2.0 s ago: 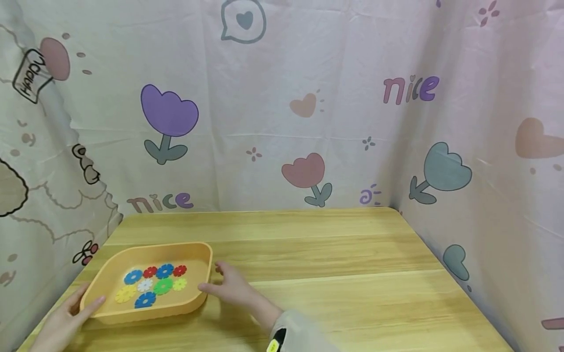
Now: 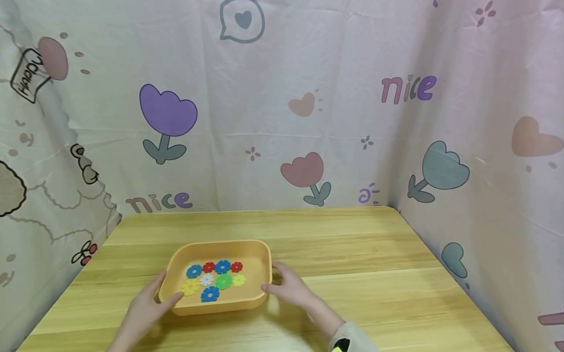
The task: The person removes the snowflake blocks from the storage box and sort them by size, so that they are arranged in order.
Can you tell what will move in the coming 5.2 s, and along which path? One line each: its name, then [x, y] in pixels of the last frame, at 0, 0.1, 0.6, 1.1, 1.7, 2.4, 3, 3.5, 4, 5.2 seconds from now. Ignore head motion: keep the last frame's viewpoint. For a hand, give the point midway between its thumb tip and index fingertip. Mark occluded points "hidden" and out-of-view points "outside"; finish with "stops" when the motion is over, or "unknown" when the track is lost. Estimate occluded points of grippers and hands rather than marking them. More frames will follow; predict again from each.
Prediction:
orange plastic storage box: [217, 277] [220, 277] [237, 278] [243, 278] stops
green snowflake block: [224, 282] [227, 282] [242, 281] [247, 282] [248, 282] [248, 282] [246, 282] [247, 281] [248, 278] [312, 258]
blue snowflake block: [210, 294] [213, 294] [229, 295] [234, 295] stops
blue snowflake block: [223, 267] [226, 267] [239, 267] [244, 268] stops
large yellow snowflake block: [191, 286] [194, 286] [209, 286] [214, 288] stops
blue snowflake block: [194, 271] [197, 271] [211, 271] [216, 272] stops
left hand: [163, 285] [167, 284] [186, 285] [192, 286] unknown

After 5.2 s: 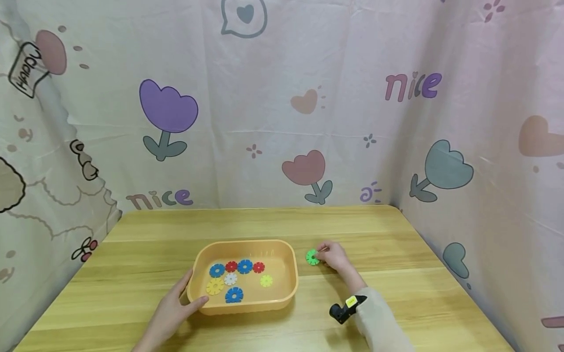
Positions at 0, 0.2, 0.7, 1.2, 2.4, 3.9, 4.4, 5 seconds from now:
blue snowflake block: [234, 294] [234, 294] [234, 294] [234, 294] [234, 294] [248, 268] [296, 243] [329, 261]
right hand: [312, 256] [309, 258] [311, 256] [300, 238] [228, 294] [243, 265] [292, 242] [327, 259]

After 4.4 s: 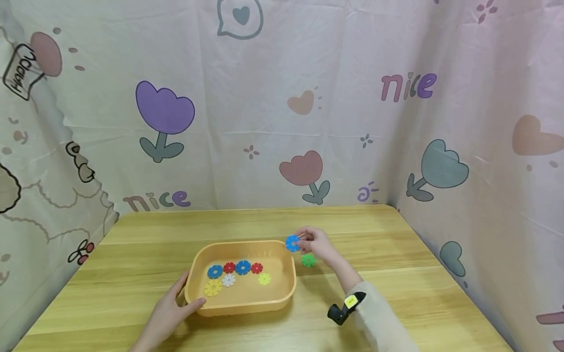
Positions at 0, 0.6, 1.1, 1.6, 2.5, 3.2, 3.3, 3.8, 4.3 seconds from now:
blue snowflake block: [293, 243] [327, 261] stops
right hand: [289, 243] [324, 259] [322, 259] [321, 248] [243, 247] [233, 268] [233, 271] [235, 279] [237, 274]

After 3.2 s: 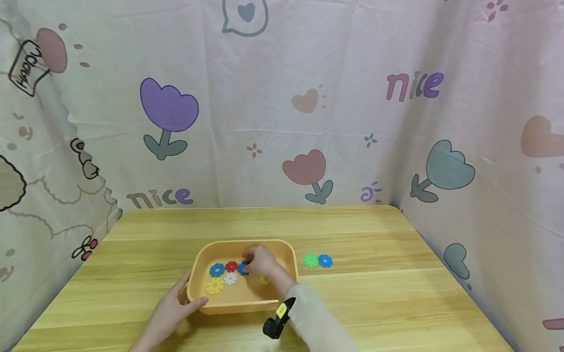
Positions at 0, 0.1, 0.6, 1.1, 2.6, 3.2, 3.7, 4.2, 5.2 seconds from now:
blue snowflake block: [244, 268] [243, 269] [243, 274] [246, 275] [333, 250] [341, 259] stops
right hand: [235, 267] [235, 269] [237, 277] [239, 273] [331, 250] [341, 258] [340, 260] [341, 259] [291, 238]

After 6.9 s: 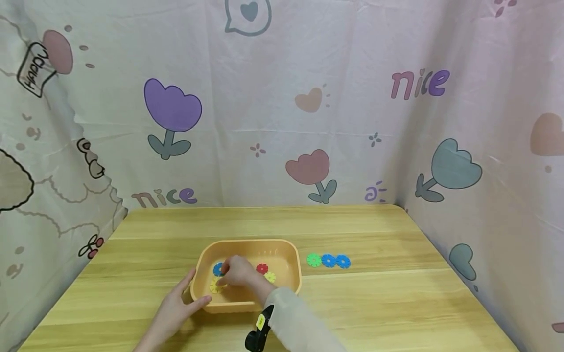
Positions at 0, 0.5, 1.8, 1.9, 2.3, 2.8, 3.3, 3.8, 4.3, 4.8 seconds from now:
large yellow snowflake block: [216, 285] [216, 285] [237, 267] [241, 263] [265, 247] [315, 240] [354, 251] [359, 258] stops
right hand: [212, 284] [211, 290] [233, 265] [237, 261] [262, 244] [313, 239] [353, 251] [359, 259] stops

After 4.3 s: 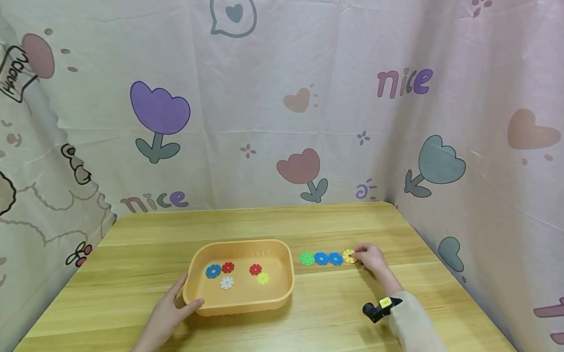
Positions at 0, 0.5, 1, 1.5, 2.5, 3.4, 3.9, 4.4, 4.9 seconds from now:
blue snowflake block: [213, 271] [213, 271] [213, 271] [213, 271] [213, 271] [212, 271] [212, 276] [213, 281] [214, 283]
right hand: [350, 257] [352, 254] [338, 239] [301, 230] [219, 254] [202, 271] [202, 279] [206, 286] [206, 290]

